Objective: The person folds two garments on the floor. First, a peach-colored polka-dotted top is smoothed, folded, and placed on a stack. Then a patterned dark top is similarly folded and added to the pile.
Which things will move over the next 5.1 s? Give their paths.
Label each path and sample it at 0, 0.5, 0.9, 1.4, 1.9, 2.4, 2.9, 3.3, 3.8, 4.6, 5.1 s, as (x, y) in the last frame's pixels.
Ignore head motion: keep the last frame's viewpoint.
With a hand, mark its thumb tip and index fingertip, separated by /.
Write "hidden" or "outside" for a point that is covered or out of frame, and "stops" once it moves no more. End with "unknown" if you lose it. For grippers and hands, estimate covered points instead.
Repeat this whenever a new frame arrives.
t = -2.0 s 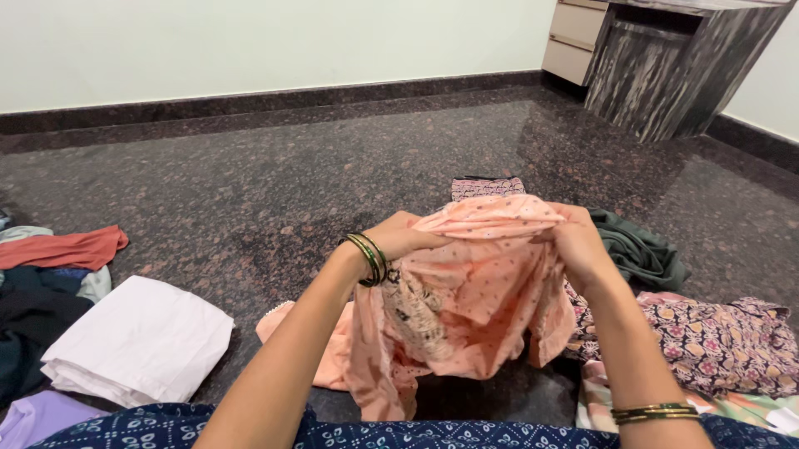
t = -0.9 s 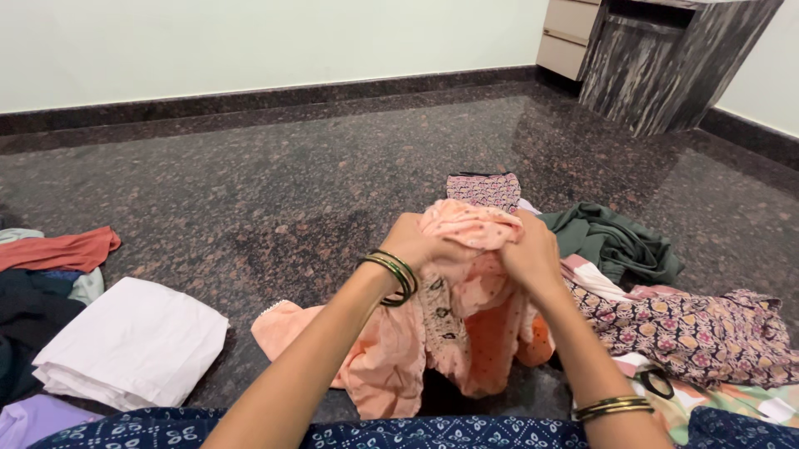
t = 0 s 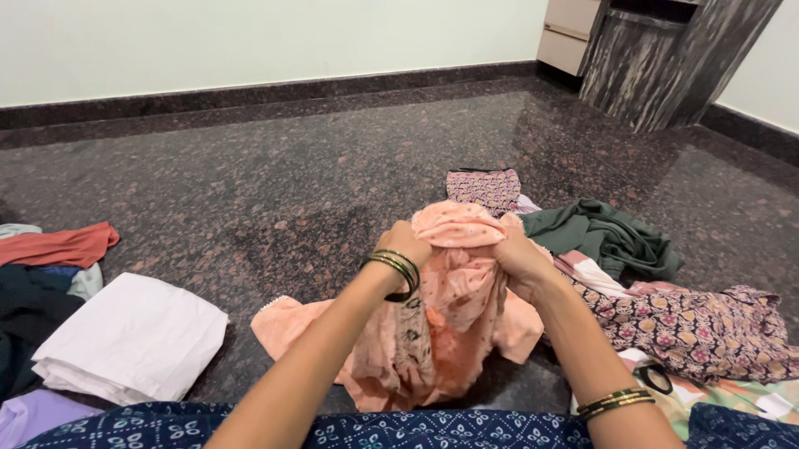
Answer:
peach polka-dotted top: (439, 309) (442, 305) (442, 304) (446, 298) (437, 301) (428, 305) (425, 311) (427, 303) (422, 295) (419, 306) (444, 287)
left hand: (435, 239)/(425, 237) (441, 257)/(417, 242) (444, 226)/(455, 216) (429, 211)/(436, 196) (424, 218)/(429, 199) (422, 220)/(419, 210) (421, 230)/(437, 227) (419, 229)/(442, 225) (406, 220)/(421, 215) (403, 240)/(416, 240) (390, 236)/(390, 232)
right hand: (473, 240)/(464, 231) (487, 227)/(471, 220) (480, 252)/(483, 233) (467, 240)/(458, 217) (478, 228)/(468, 213) (464, 223)/(457, 206) (457, 252)/(433, 247) (453, 225)/(457, 206) (521, 183)/(496, 185) (483, 244)/(477, 247) (532, 203)/(506, 204)

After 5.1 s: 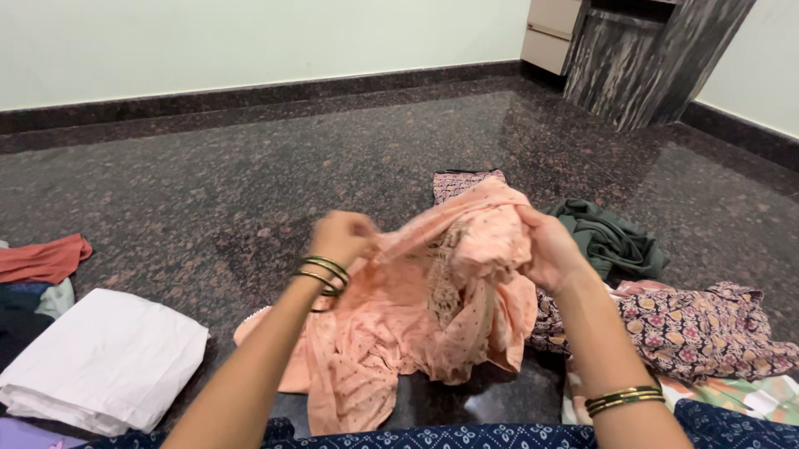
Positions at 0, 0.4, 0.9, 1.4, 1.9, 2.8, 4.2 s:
peach polka-dotted top: (431, 293) (456, 293) (401, 310) (434, 306) (432, 330) (417, 323) (423, 319)
left hand: (374, 243)/(374, 239) (426, 239)/(430, 233) (390, 186)/(401, 200) (448, 235)/(446, 264) (443, 294)/(455, 237) (413, 234)/(410, 234) (431, 249)/(427, 247)
right hand: (517, 206)/(491, 207) (553, 188)/(545, 174) (439, 307)/(437, 296) (483, 212)/(460, 215) (458, 312)/(444, 277) (464, 263)/(468, 248) (463, 227)/(447, 229)

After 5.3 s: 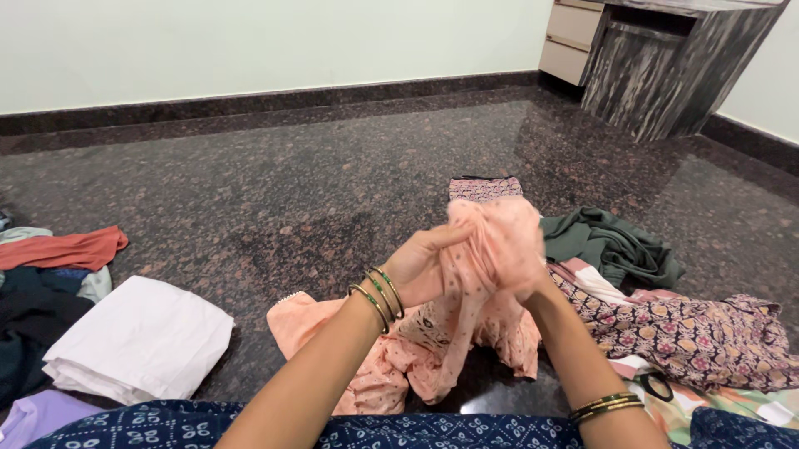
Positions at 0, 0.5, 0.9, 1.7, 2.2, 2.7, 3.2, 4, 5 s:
peach polka-dotted top: (456, 306) (438, 305) (440, 311) (443, 318) (446, 328) (439, 336) (458, 340) (469, 324) (425, 203)
left hand: (465, 226)/(490, 225) (433, 211)/(450, 213) (443, 222)/(455, 228) (467, 255)/(460, 218) (448, 256)/(451, 248) (447, 242)/(463, 247) (457, 280)/(448, 261) (421, 276)/(422, 272) (321, 62)/(298, 11)
right hand: (484, 236)/(476, 223) (496, 215)/(489, 227) (475, 224)/(468, 236) (530, 227)/(523, 214) (489, 241)/(489, 229) (461, 255)/(467, 244) (481, 282)/(479, 280) (590, 206)/(595, 212) (576, 50)/(575, 35)

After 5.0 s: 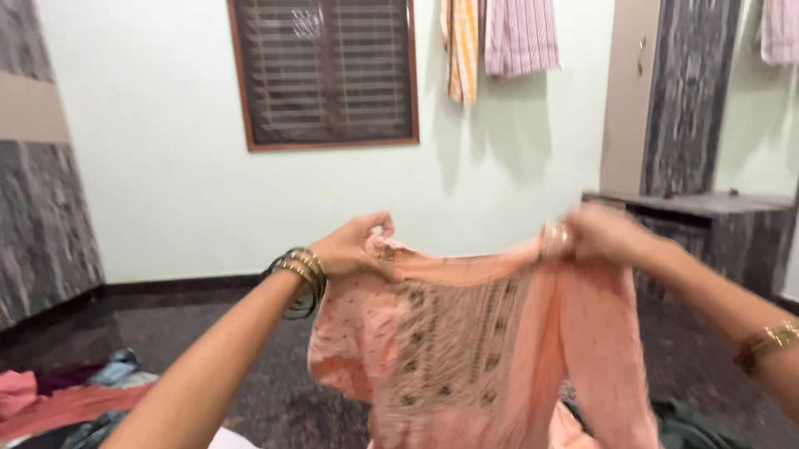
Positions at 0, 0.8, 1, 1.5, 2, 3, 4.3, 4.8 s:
peach polka-dotted top: (468, 362) (450, 261) (427, 263) (416, 262) (430, 269) (415, 276) (422, 277) (395, 261)
left hand: (401, 268)/(390, 241) (354, 165)/(358, 149) (361, 159)/(359, 160) (312, 118)/(312, 132) (313, 153)/(312, 159) (405, 139)/(398, 154) (363, 147)/(377, 133) (281, 103)/(293, 103)
right hand: (573, 253)/(571, 243) (540, 134)/(536, 132) (538, 141)/(531, 137) (522, 180)/(494, 160) (499, 134)/(486, 144) (410, 185)/(413, 189) (439, 179)/(429, 171) (497, 133)/(500, 143)

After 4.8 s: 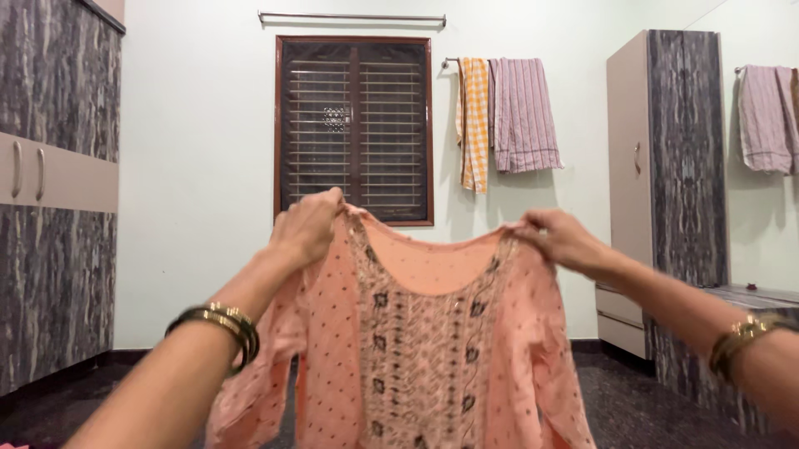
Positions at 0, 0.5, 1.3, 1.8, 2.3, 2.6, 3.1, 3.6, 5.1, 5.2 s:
peach polka-dotted top: (418, 349) (461, 322) (424, 319) (470, 328) (497, 370) (494, 430) outside outside outside outside
left hand: (323, 205)/(332, 204) (352, 165)/(356, 178) (424, 165)/(438, 172) (430, 205)/(436, 198) (439, 223)/(432, 231) (460, 308)/(460, 296) outside outside outside outside
right hand: (513, 228)/(517, 236) (544, 150)/(543, 156) (447, 172)/(437, 180) (439, 186)/(458, 185) (455, 234)/(467, 234) (457, 285)/(464, 284) (492, 442)/(493, 447) outside outside outside

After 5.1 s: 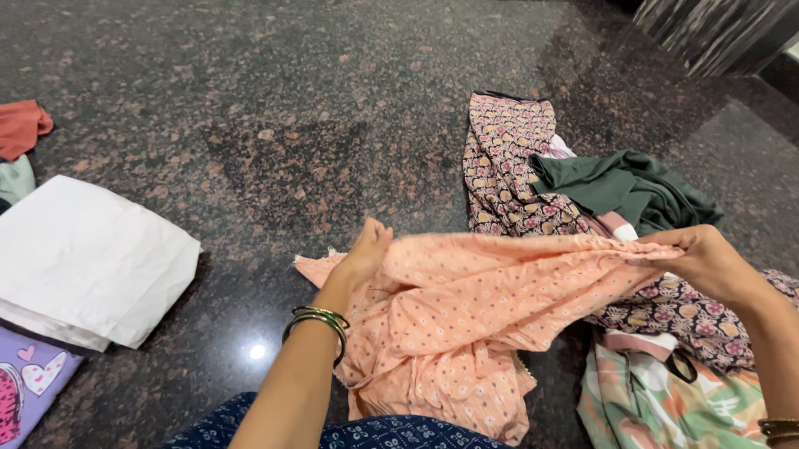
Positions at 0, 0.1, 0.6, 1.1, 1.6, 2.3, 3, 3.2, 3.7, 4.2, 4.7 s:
peach polka-dotted top: (456, 324) (458, 329) (457, 305) (460, 298) (460, 302) (458, 311) (456, 309) (466, 297) (462, 304) (457, 300) (459, 321)
left hand: (392, 229)/(385, 234) (396, 243)/(390, 250) (401, 251)/(400, 214) (402, 246)/(401, 187) (394, 219)/(398, 203) (399, 240)/(396, 229) (390, 245)/(377, 244) (376, 241)/(386, 243) (390, 264)/(404, 249) (381, 230)/(389, 216) (390, 284)/(405, 268)
right hand: (643, 259)/(632, 248) (643, 259)/(632, 248) (647, 249)/(636, 242) (651, 241)/(642, 230) (651, 237)/(644, 226) (645, 218)/(637, 212) (552, 201)/(544, 199) (578, 175)/(586, 173) (594, 198)/(594, 203) (631, 189)/(629, 194) (619, 212)/(617, 215)

